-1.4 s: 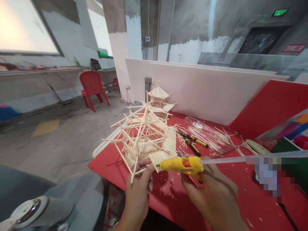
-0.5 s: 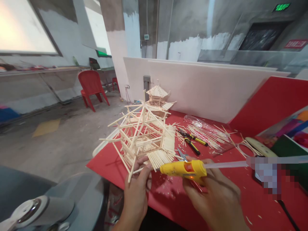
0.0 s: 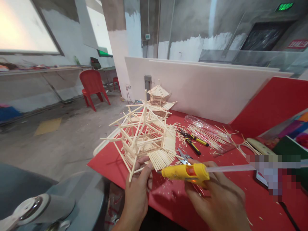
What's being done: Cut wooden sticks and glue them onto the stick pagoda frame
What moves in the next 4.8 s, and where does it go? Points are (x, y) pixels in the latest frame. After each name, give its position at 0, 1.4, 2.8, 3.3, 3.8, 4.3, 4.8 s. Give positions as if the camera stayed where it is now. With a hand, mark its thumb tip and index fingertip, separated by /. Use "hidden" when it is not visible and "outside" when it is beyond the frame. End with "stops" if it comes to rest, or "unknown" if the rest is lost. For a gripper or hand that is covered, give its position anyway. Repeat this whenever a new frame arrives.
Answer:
yellow hot glue gun: (190, 173) (175, 155) (205, 163) (235, 177) (231, 168) (230, 170) (225, 170)
left hand: (152, 162)/(148, 158) (150, 163)/(148, 158) (157, 180)/(154, 193) (191, 192)/(187, 205) (224, 192)/(220, 173) (222, 208)/(221, 190) (204, 155)/(206, 153)
right hand: (193, 177)/(194, 173) (177, 162)/(179, 157) (201, 174)/(201, 171) (237, 185)/(235, 190) (237, 174)/(232, 177) (237, 176)/(240, 174) (200, 138)/(201, 135)

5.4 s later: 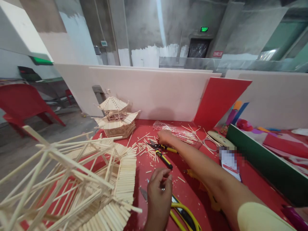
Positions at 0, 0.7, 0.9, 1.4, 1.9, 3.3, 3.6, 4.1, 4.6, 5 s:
short wooden stick: hidden (207, 223) outside outside outside outside outside outside outside outside
left hand: (170, 176)/(173, 173) outside/(185, 218) unknown
right hand: (156, 140)/(157, 136) outside/(202, 226) outside unknown

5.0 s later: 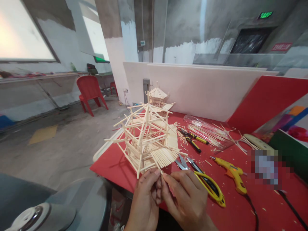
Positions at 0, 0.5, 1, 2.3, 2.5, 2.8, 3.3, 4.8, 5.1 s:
black and yellow snips: (192, 138) (192, 138) (192, 138) (192, 138) (192, 138) (192, 138) (192, 138) (232, 141) (246, 181)
short wooden stick: (157, 164) (157, 164) (157, 165) (157, 164) (157, 165) (159, 172) (200, 188) (205, 153) (214, 156)
left hand: (160, 170)/(157, 182) (159, 171)/(157, 181) (159, 170)/(156, 180) (161, 172)/(159, 177) (162, 173)/(161, 178) (163, 182)/(163, 187) (204, 200)/(202, 207) (206, 161)/(207, 166) (218, 166)/(217, 173)
right hand: (168, 181)/(164, 177) (166, 180)/(163, 176) (165, 180)/(163, 177) (166, 182)/(163, 177) (166, 184)/(163, 180) (168, 195)/(164, 189) (201, 182)/(198, 192) (231, 150)/(220, 150) (274, 219)/(239, 181)

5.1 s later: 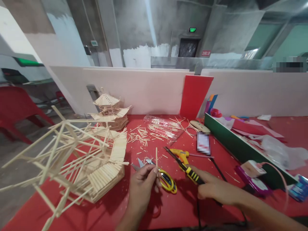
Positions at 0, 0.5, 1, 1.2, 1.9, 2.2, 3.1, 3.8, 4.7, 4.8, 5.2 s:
black and yellow snips: (187, 168) (178, 181) (175, 181) (175, 180) (173, 181) (173, 180) (177, 184) (182, 175) (144, 143) (140, 144) (142, 149)
short wooden stick: (156, 158) (162, 165) (161, 163) (163, 164) (162, 165) (160, 165) (159, 164) hidden (144, 188) (135, 201) (93, 219)
left hand: (158, 168)/(160, 174) (162, 177)/(164, 180) (161, 178)/(162, 184) (162, 174)/(162, 187) (160, 178)/(159, 191) (158, 176)/(158, 190) (156, 176)/(158, 189) (153, 157)/(148, 145) (147, 190)/(147, 187) (136, 196)/(136, 194) (89, 215)/(96, 221)
right hand: (201, 195)/(183, 170) (196, 201)/(181, 175) (190, 197)/(177, 178) (189, 195)/(174, 173) (185, 195)/(172, 174) (186, 196)/(171, 171) (198, 213)/(177, 195) (198, 196)/(178, 190) (144, 150)/(149, 146) (139, 147)/(144, 144) (114, 223)/(115, 222)

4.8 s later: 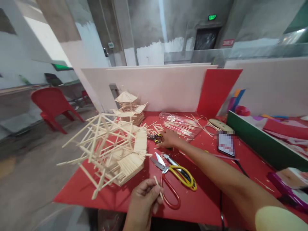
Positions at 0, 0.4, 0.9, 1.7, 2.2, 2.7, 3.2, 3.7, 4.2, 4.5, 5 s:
short wooden stick: (158, 187) (127, 196) (118, 185) (116, 173) (118, 174) stops
left hand: (160, 183)/(159, 182) (124, 191)/(128, 198) (115, 183)/(117, 193) (118, 171)/(117, 178) (119, 170)/(116, 179) (120, 169)/(118, 177) (120, 170)/(118, 178) (120, 170)/(116, 179) (120, 170)/(116, 180) (121, 170)/(116, 181) (120, 170)/(118, 178)
right hand: (158, 141)/(162, 138) (145, 202)/(146, 201) (123, 191)/(119, 190) (122, 183)/(120, 179) (127, 184)/(128, 175) (130, 184)/(131, 175) (129, 184)/(129, 175) (131, 178)/(130, 173) stops

